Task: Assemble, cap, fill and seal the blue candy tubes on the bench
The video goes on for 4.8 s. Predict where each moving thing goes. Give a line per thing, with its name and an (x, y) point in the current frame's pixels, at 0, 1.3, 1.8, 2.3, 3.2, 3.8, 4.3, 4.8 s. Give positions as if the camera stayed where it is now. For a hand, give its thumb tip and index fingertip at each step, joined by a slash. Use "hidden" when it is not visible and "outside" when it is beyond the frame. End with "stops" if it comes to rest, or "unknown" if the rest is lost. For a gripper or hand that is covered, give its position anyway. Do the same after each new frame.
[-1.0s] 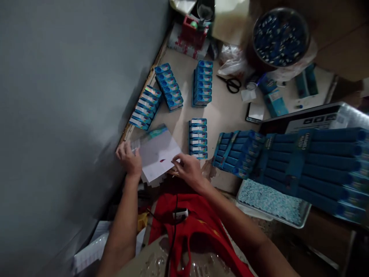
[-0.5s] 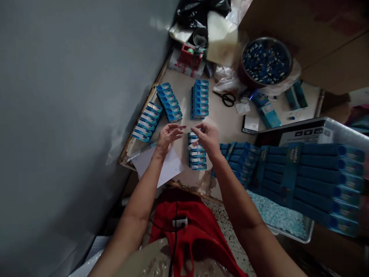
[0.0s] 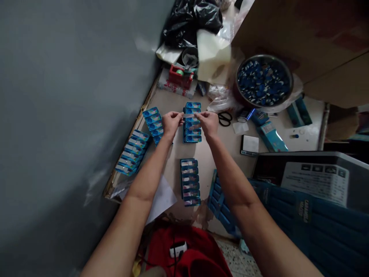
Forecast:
holographic seal sticker: (190, 115) (190, 105) (194, 108) stops
holographic seal sticker: hidden hidden hidden hidden hidden (149, 184) (150, 179) (179, 150)
left hand: (185, 112)/(182, 116) (193, 110)/(189, 115) (188, 108)/(182, 111) unknown
right hand: (195, 112)/(194, 117) (192, 99)/(201, 104) (195, 109)/(201, 106) (199, 114)/(204, 109) (158, 184)/(157, 181) (150, 196)/(142, 192) (156, 175)/(160, 175) (181, 149)/(179, 146)

